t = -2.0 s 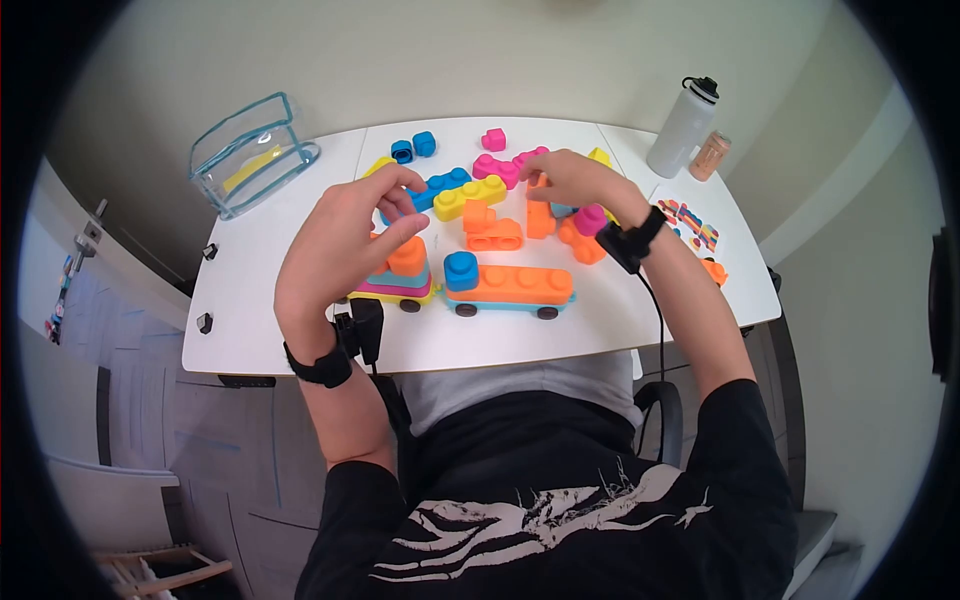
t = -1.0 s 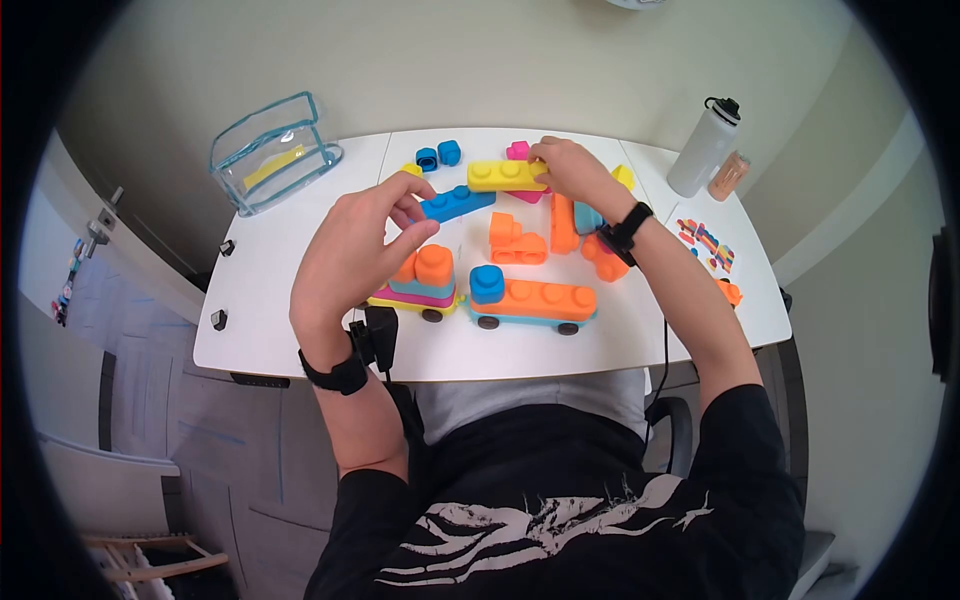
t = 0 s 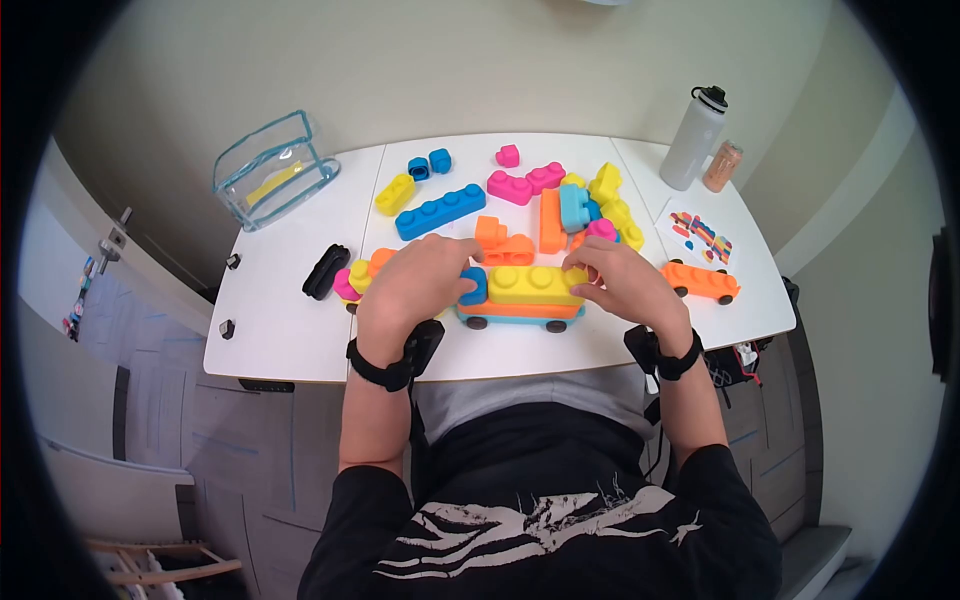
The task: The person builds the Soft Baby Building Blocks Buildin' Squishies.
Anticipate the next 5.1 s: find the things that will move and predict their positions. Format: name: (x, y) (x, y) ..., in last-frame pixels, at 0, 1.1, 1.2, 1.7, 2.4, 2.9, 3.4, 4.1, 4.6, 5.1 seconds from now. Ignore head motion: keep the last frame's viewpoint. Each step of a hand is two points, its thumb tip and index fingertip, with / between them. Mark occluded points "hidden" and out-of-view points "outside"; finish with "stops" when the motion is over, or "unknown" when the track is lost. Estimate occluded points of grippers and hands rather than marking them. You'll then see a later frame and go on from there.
pink two-stud block: (509, 187) (509, 187) (509, 187) (509, 187) (509, 187) (509, 187) (509, 189) (493, 179) (472, 258) (474, 268)
left hand: (466, 280)/(473, 257) (486, 294)/(503, 273) (476, 289)/(491, 258) (476, 282)/(487, 262) (499, 288)/(508, 247) (479, 261)/(483, 229) (449, 254)/(450, 218) (431, 243)/(430, 212) (443, 251)/(444, 225) (444, 263)/(442, 244)
right hand: (575, 286)/(571, 265) (576, 291)/(571, 270) (578, 293)/(573, 270) (582, 293)/(578, 271) (584, 288)/(577, 265) (560, 243)/(555, 214) (526, 184)/(509, 177) (518, 174)/(507, 161) (500, 259)/(481, 241) (501, 265)/(482, 248)

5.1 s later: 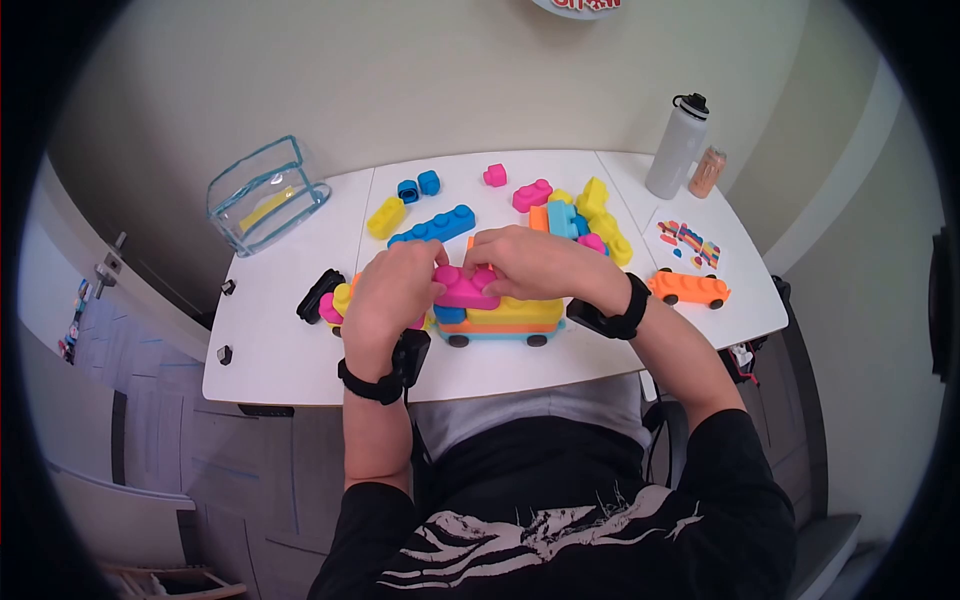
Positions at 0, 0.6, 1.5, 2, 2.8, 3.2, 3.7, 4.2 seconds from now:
pink two-stud block: (466, 288) (463, 292) (471, 296) (470, 298) (460, 295) (457, 294) (452, 295) (485, 299)
pink two-stud block: (531, 195) (531, 195) (526, 198) (518, 196) (530, 282) (523, 288) (515, 292) (539, 291)
left hand: (437, 285)/(435, 266) (434, 293)/(434, 271) (454, 265)/(444, 258) (463, 275)/(450, 258) (448, 290)/(458, 262) (448, 289)/(457, 262) (445, 291)/(453, 257) (422, 253)/(414, 222)
right hand: (493, 285)/(474, 269) (486, 291)/(470, 271) (532, 191)/(526, 185) (522, 184)/(520, 179) (536, 277)/(532, 259) (523, 285)/(521, 261) (510, 290)/(514, 269) (533, 293)/(532, 271)

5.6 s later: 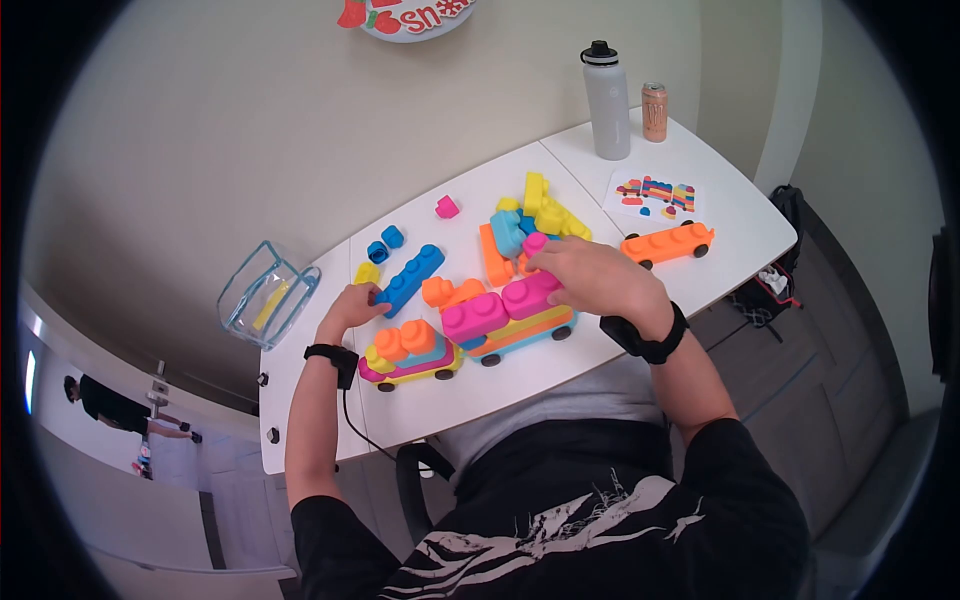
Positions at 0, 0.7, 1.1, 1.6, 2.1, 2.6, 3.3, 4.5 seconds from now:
blue four-stud block: (408, 280) (489, 278) (498, 287) (501, 295) (510, 291) (508, 294) (501, 296) (439, 314)
orange single-stud block: (437, 291) (437, 291) (437, 291) (437, 291) (437, 291) (407, 256) (433, 288) (424, 304)
left hand: (387, 305)/(376, 292) (437, 309)/(432, 281) (447, 313)/(446, 286) (452, 328)/(449, 295) (416, 291)/(418, 270) (406, 270)/(399, 243) (428, 307)/(426, 264) (419, 324)/(420, 282)
right hand: (556, 300)/(535, 267) (546, 267)/(524, 231) (554, 266)/(540, 246) (554, 272)/(538, 253) (567, 267)/(549, 245) (563, 268)/(544, 247) (554, 271)/(537, 251) (553, 269)/(534, 239)

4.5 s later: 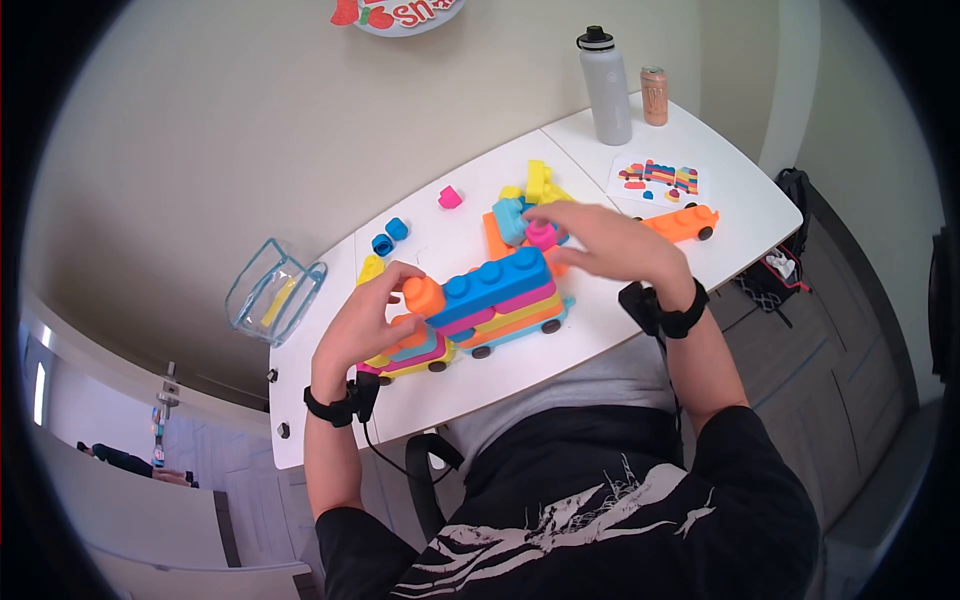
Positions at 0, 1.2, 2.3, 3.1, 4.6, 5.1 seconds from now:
orange single-stud block: (423, 295) (393, 310) (381, 315) hidden (343, 323) (343, 323)
orange wheeled base: (679, 225) (607, 266) (549, 300) (552, 307) stops
blue three-stud block: (518, 218) (518, 218) (518, 218) (518, 218) (532, 203) (517, 265)
light blue wheeled base with orange and blue blocks: (513, 330) (481, 342) (413, 362) stops
left hand: (419, 316)/(418, 274) (413, 304)/(406, 280) (376, 312)/(383, 292) (370, 310)/(377, 288) (438, 311)/(426, 285) (502, 294)/(500, 250)
right hand: (550, 257)/(530, 227) (621, 263)/(591, 239) (565, 286)/(539, 270) (585, 236)/(580, 219) (597, 180)/(595, 196) (577, 208)/(561, 229)

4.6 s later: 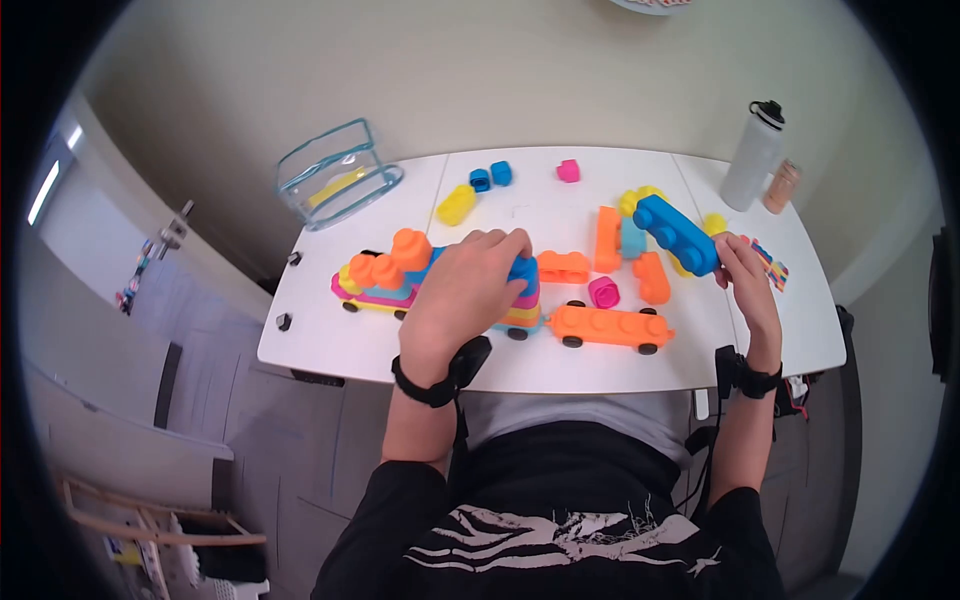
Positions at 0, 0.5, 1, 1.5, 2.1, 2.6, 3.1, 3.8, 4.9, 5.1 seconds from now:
blue three-stud block: (675, 234) (640, 289) (603, 313) (602, 312) (606, 314) (607, 315) (604, 315) (591, 321) stops
yellow single-stud block: (714, 225) (714, 225) (714, 225) (714, 225) (771, 270) (727, 297) (695, 322) (684, 323) (654, 331) (654, 331)
orange two-stud block: (651, 277) (651, 277) (651, 277) (651, 277) (651, 277) (651, 277) (651, 277) (651, 277) (683, 274) (689, 272)
left hand: (519, 282)/(519, 251) (594, 300)/(620, 258) (564, 314)/(582, 287) (564, 315)/(585, 288) (580, 324)/(598, 281) (586, 324)/(606, 288) (587, 320)/(612, 288) (584, 306)/(608, 254) (556, 291)/(573, 245) (541, 286)/(554, 234)
right hand: (717, 237)/(705, 249) (694, 254)/(668, 265) (644, 322)/(638, 298) (645, 318)/(639, 297) (771, 279)/(759, 255) (707, 306)/(710, 280) (660, 326)/(663, 303) (653, 334)/(661, 313) (678, 296)/(685, 271) (693, 289)/(693, 264)

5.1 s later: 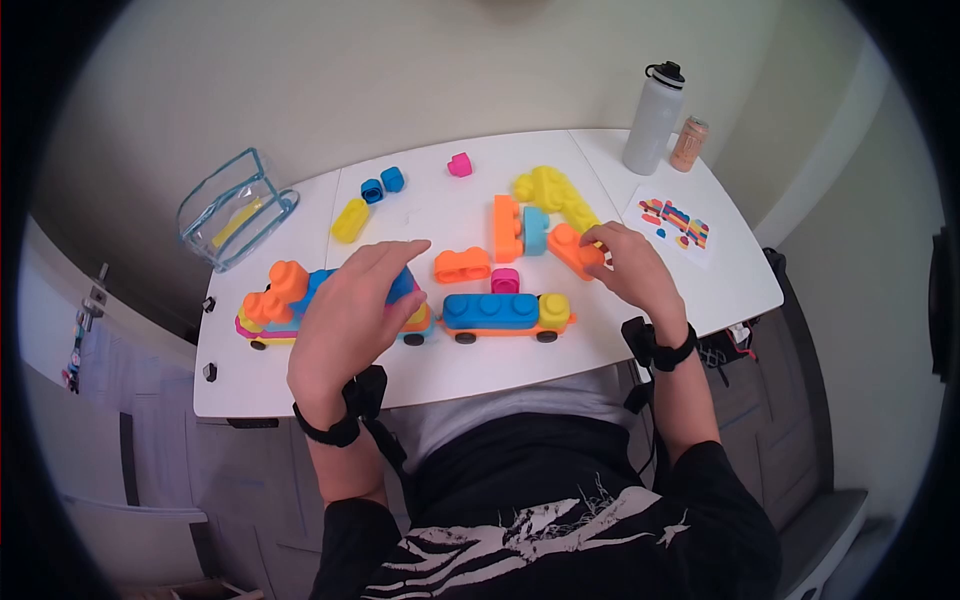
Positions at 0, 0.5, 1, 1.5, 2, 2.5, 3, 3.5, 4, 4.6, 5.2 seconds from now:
orange two-stud block: (574, 250) (468, 295) (458, 303) stops
orange two-stud block: (462, 265) (462, 265) (462, 265) (462, 265) (460, 248) (542, 294) (526, 294) (531, 298) stops
left hand: (417, 295)/(420, 240) (412, 299)/(417, 244) (412, 297)/(412, 246) (409, 304)/(410, 246) (425, 308)/(430, 252) (446, 322)/(445, 282) (460, 319)/(448, 289) (462, 323)/(450, 293) (462, 329)/(451, 290) (460, 358)/(457, 299) (444, 342)/(437, 287)
right hand: (592, 265)/(587, 240) (501, 290)/(480, 274) (492, 299)/(475, 283) (476, 248)/(464, 240) (480, 243)/(458, 231) (564, 307)/(551, 280) (548, 304)/(532, 277) (544, 309)/(531, 281) (545, 311)/(531, 284) (555, 191)/(566, 184) (553, 187)/(558, 176)

